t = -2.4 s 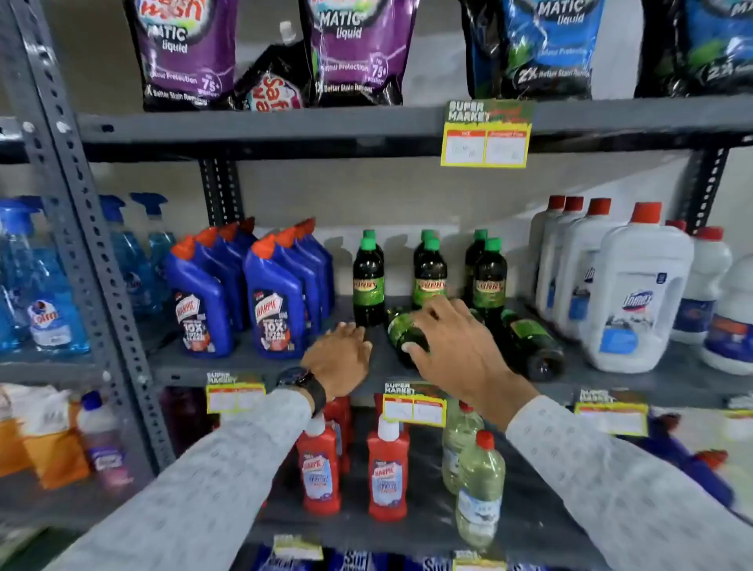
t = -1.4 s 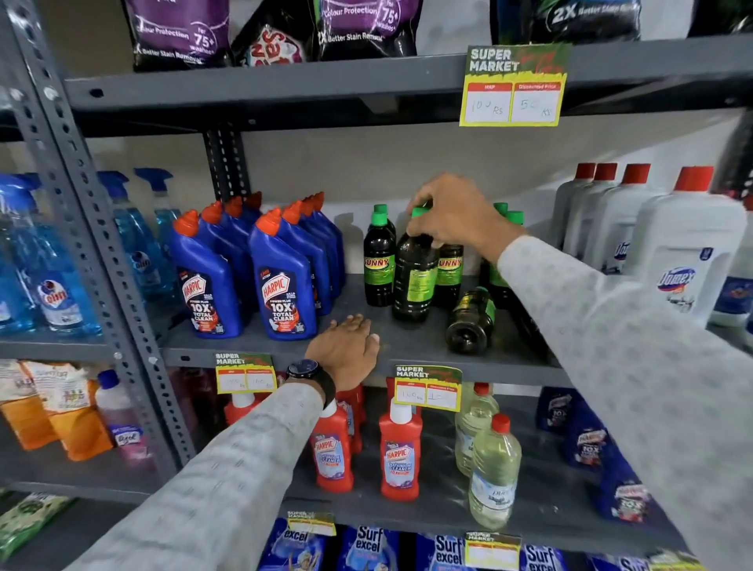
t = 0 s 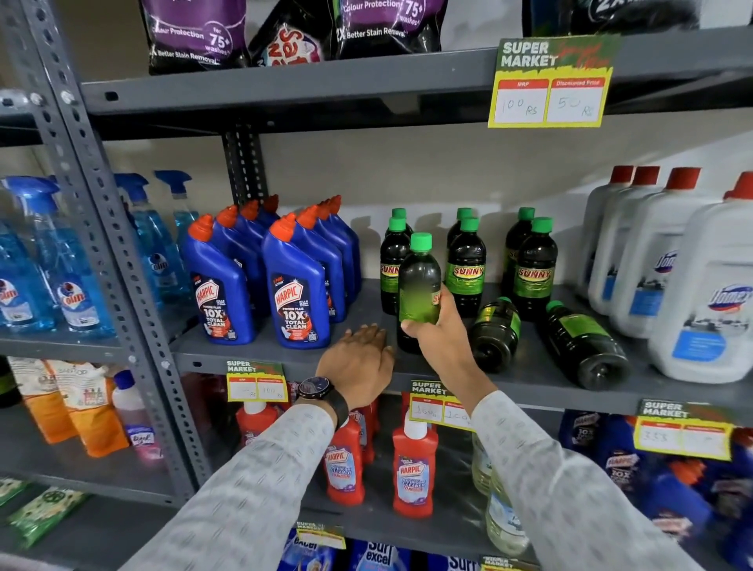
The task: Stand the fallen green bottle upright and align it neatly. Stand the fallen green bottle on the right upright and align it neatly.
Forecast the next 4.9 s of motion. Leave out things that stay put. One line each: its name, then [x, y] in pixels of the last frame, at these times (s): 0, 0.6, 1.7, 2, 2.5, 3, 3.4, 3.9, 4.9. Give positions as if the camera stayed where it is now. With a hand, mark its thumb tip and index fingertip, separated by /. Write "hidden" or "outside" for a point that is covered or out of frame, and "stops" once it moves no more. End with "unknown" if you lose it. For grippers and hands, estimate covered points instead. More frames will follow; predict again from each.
dark Sunny bottle with green cap: [495, 333] [495, 333] [495, 333] [493, 339] [497, 323] [490, 295] stops
right hand: [401, 323]/[422, 288] [407, 324]/[431, 289] [420, 299]/[462, 260] [481, 297]/[511, 312] [482, 299]/[501, 303] [474, 304]/[495, 291] [471, 319]/[492, 283] [473, 323]/[497, 285] [470, 329]/[501, 296]

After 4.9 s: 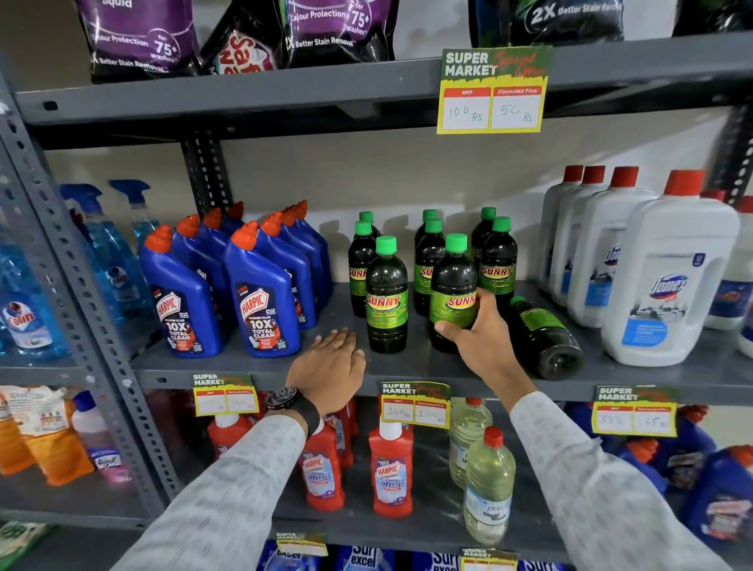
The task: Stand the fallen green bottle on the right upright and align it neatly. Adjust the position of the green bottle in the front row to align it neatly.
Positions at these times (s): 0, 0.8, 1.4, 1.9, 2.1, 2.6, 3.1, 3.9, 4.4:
dark Sunny bottle with green cap: [386, 298] [386, 298] [386, 298] [386, 298] [386, 298] [386, 298] [386, 298] [387, 298] [359, 303]
dark Sunny bottle with green cap: [453, 297] [452, 297] [452, 297] [452, 297] [452, 297] [452, 297] [452, 297] [453, 297] [438, 300]
dark Sunny bottle with green cap: [545, 337] [544, 342] [539, 269] [526, 302] stops
left hand: [358, 349]/[352, 330] [358, 351]/[351, 332] [358, 350]/[352, 330] [358, 349]/[353, 331] [359, 349]/[353, 331] [359, 349]/[352, 330] [358, 349]/[353, 330] [397, 335]/[370, 296] [368, 338]/[347, 298]
right hand: [437, 328]/[466, 295] [515, 325]/[545, 313] [512, 273]/[551, 269] [492, 315]/[544, 298] [506, 318]/[536, 287] [503, 330]/[540, 285] [496, 329]/[546, 299] [438, 334]/[473, 298] [430, 336]/[459, 305]

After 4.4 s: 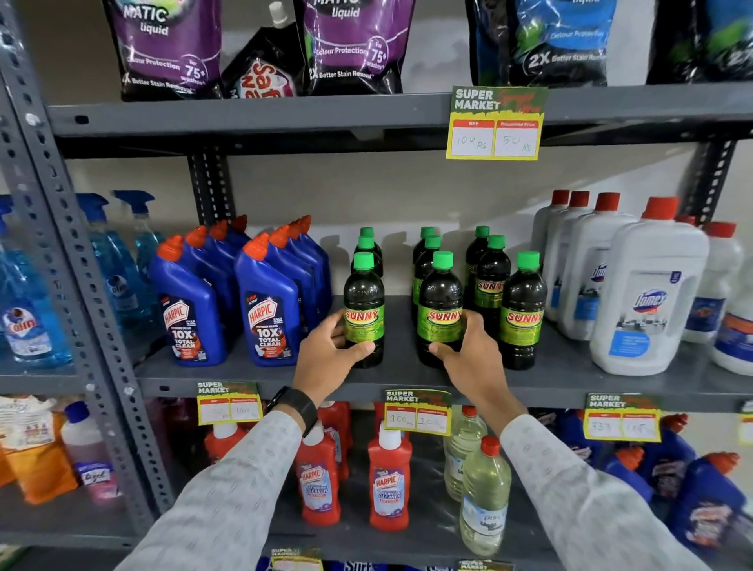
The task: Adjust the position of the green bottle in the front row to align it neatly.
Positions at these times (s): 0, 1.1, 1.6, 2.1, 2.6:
left hand: [373, 347]/[351, 309] [374, 354]/[351, 314] [402, 336]/[395, 315] [458, 350]/[433, 311] [456, 351]/[424, 308]
right hand: [431, 346]/[458, 316] [430, 351]/[459, 318] [494, 329]/[519, 301] [506, 349]/[530, 319] [503, 352]/[530, 319]

